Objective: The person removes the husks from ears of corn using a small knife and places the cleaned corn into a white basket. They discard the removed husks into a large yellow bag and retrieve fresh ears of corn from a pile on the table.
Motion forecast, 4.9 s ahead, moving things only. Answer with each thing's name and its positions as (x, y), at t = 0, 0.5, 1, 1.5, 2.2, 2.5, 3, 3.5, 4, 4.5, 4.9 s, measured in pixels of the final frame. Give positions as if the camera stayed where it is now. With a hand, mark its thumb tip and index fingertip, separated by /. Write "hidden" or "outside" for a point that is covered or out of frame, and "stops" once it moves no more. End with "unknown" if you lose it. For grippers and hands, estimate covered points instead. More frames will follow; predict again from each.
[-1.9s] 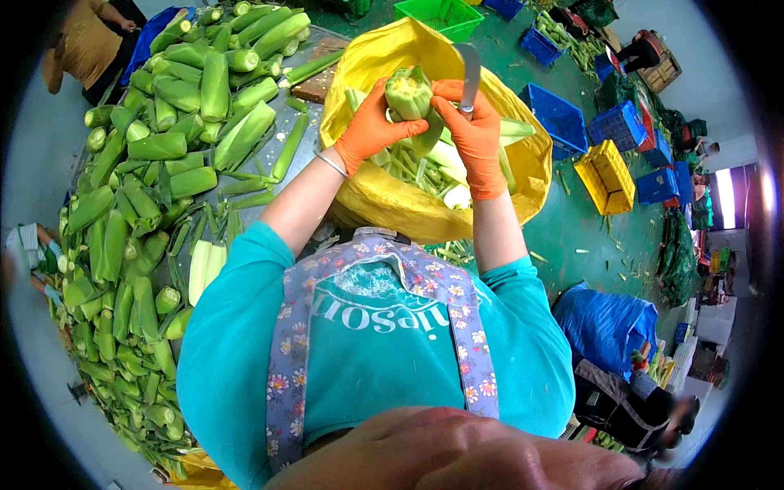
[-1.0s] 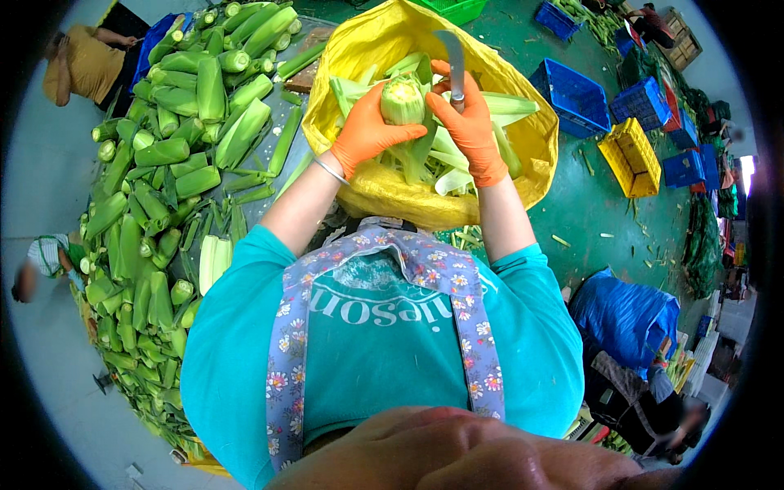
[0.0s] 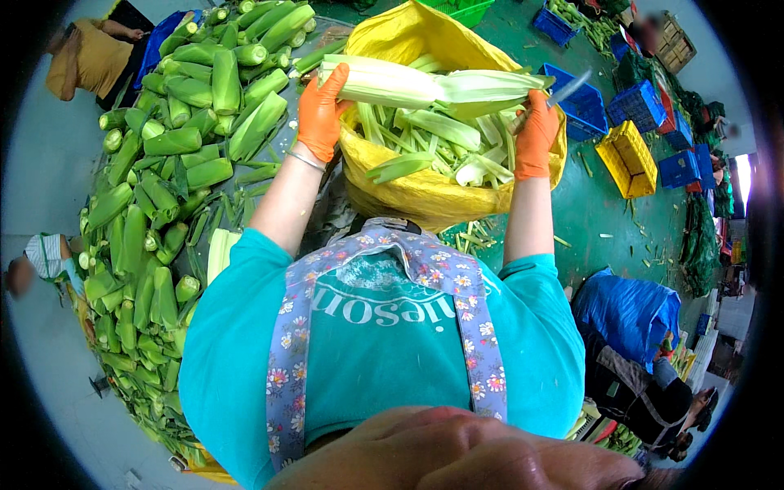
small curved knife: (561, 93) (588, 131) (436, 77) (443, 82) (556, 101) (493, 74) (459, 72) (564, 110) (494, 85) (504, 120) (487, 90)
ear of corn: (380, 82) (327, 65) (398, 118) (398, 120) (355, 84) (364, 91) (393, 116) (341, 86) (361, 103) (410, 119) (411, 140)
left hand: (342, 73)/(347, 68) (281, 68)/(299, 62) (397, 102)/(395, 66) (400, 113)/(402, 72) (334, 78)/(344, 72) (364, 90)/(360, 70) (412, 120)/(405, 88) (322, 80)/(324, 55) (334, 85)/(349, 70) (359, 108)/(372, 85) (416, 169)/(417, 109)
right hand: (533, 90)/(529, 94) (554, 117)/(546, 106) (410, 107)/(409, 87) (418, 101)/(419, 99) (515, 92)/(507, 95) (477, 90)/(486, 72) (418, 98)/(417, 95) (527, 100)/(523, 93) (459, 87)/(449, 94) (510, 89)/(503, 108) (466, 76)/(456, 88)

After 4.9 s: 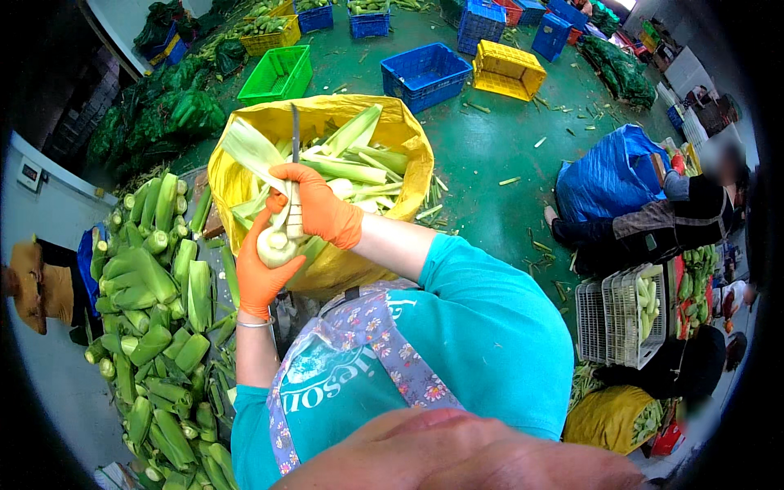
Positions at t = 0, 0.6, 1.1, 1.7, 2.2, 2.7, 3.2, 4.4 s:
small curved knife: (295, 159) (286, 122) (281, 231) (284, 239) (304, 220) (319, 190) (305, 188) (318, 251)
ear of corn: (278, 243) (276, 276) (284, 274) (292, 269) (291, 263) (285, 231) (299, 240) (327, 272)
left hand: (301, 258)/(268, 216) (267, 243)/(270, 238) (295, 253)/(279, 235) (309, 252)/(292, 232) (312, 254)/(287, 233) (317, 243)/(273, 202) (302, 267)/(276, 231) (331, 259)/(328, 237)
right hand: (274, 164)/(273, 182) (263, 169)/(278, 174) (301, 223)/(294, 214) (312, 219)/(289, 208) (323, 192)/(310, 183) (317, 205)/(318, 217) (297, 238)/(292, 210) (344, 241)/(340, 233)

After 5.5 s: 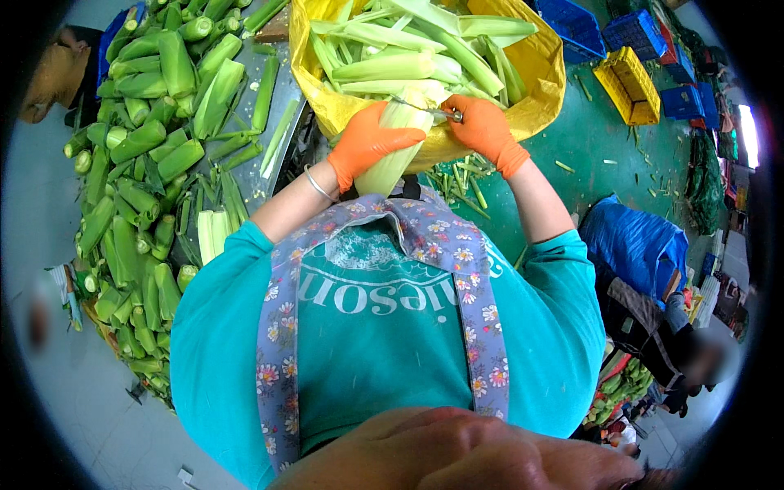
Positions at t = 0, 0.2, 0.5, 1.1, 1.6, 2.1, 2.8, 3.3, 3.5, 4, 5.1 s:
small curved knife: (426, 109) (444, 109) (487, 102) (394, 111) (432, 117) (405, 111) (435, 121) (405, 113) (427, 116) (472, 149) (503, 103)
ear of corn: (396, 141) (388, 148) (376, 132) (385, 141) (386, 147) (391, 144) (378, 148) (364, 143) (378, 135) (384, 144) (382, 117)
left hand: (420, 134)/(413, 115) (409, 136)/(405, 113) (398, 118)/(397, 98) (410, 138)/(408, 110) (412, 138)/(415, 121) (408, 143)/(415, 117) (411, 152)/(410, 121) (387, 141)/(401, 111) (404, 151)/(424, 116) (412, 162)/(433, 143) (411, 136)/(397, 94)
right hand: (451, 120)/(447, 111) (468, 119)/(468, 110) (488, 108)/(494, 100) (430, 127)/(432, 107) (462, 128)/(469, 122) (438, 129)/(445, 116) (461, 136)/(468, 127) (436, 136)/(447, 126) (447, 151)/(459, 140) (483, 173)/(495, 170) (511, 117)/(516, 107)

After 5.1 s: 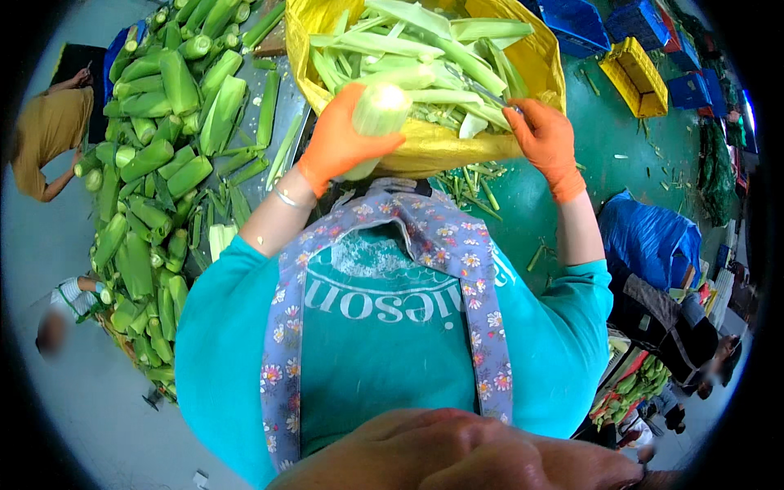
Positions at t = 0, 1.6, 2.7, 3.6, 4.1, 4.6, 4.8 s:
small curved knife: (492, 99) (478, 51) (399, 96) (278, 64) (324, 84) (314, 57) outside
ear of corn: (376, 122) (349, 128) (222, 256) stops
ear of corn: (189, 175) (189, 175) (189, 175) (263, 154) (305, 174) (277, 151) (226, 149)
left hand: (399, 140)/(383, 99) (358, 144)/(329, 106) (200, 199)/(191, 199) (283, 185)/(273, 133) (307, 202)/(335, 140) (245, 141)/(300, 117) (198, 157)/(235, 124)
right hand: (502, 112)/(507, 102) (476, 61)/(478, 51) (383, 106)/(387, 87) (291, 128)/(272, 101) (326, 123)/(306, 114) (313, 130)/(313, 127) (404, 41)/(413, 56)

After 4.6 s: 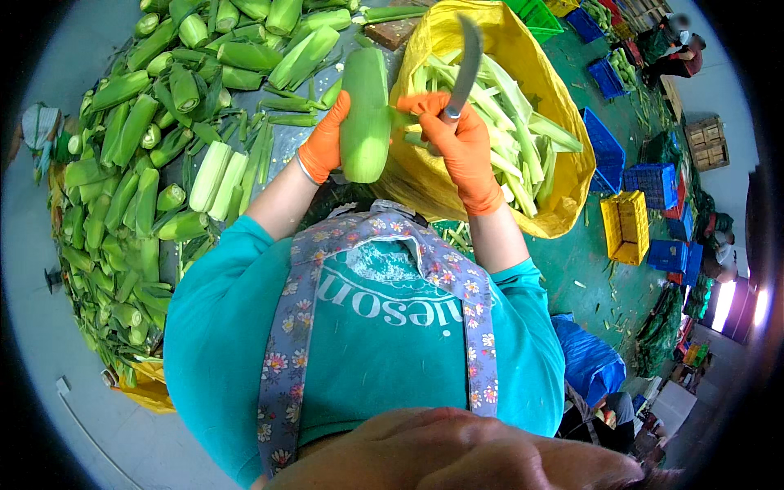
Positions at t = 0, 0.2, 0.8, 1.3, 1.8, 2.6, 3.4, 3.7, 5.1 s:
small curved knife: (464, 76) (574, 97) (362, 131) (354, 138) (338, 130) (532, 87) (440, 108) (439, 110) (543, 128)
ear of corn: (365, 115) (303, 83) (363, 103) (368, 123) (363, 130) (362, 126) (391, 110) (389, 111) (434, 118)
left hand: (337, 88)/(388, 104) (276, 70)/(327, 69) (371, 111)/(374, 82) (366, 110)/(387, 108) (354, 107)/(381, 116) (332, 113)/(385, 122) (371, 93)/(400, 93) (366, 98)/(397, 98) (444, 113)/(456, 102)
right hand: (422, 122)/(423, 120) (518, 111)/(515, 124) (382, 143)/(377, 108) (379, 149)/(379, 123) (375, 148)/(379, 132) (519, 86)/(524, 87) (412, 131)/(413, 124) (410, 132)/(405, 129) (520, 129)/(534, 115)

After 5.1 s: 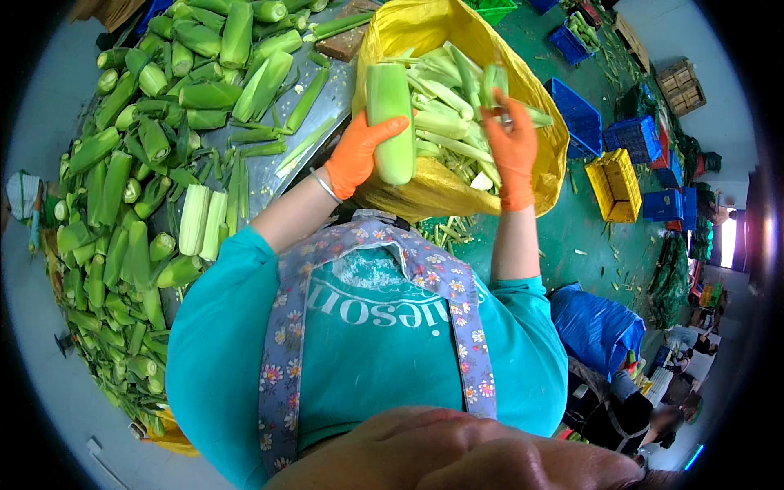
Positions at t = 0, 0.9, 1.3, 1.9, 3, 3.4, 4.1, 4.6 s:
small curved knife: (501, 108) (481, 102) (564, 119) (439, 131) (512, 109) (440, 119) (388, 137) (498, 137)
ear of corn: (390, 122) (412, 126) (404, 128) (394, 137) (419, 132) (390, 156) (318, 196) (228, 241)
left hand: (398, 116)/(409, 102) (384, 98)/(418, 97) (398, 115)/(415, 104) (384, 122)/(409, 114) (433, 145)/(428, 110) (409, 169)/(402, 127) (321, 204)/(319, 169) (205, 226)/(229, 198)
right hand: (479, 114)/(489, 97) (452, 130)/(449, 131) (514, 123)/(507, 128) (429, 138)/(422, 122) (495, 115)/(506, 105) (416, 153)/(410, 140) (358, 172)/(356, 173) (475, 124)/(483, 115)

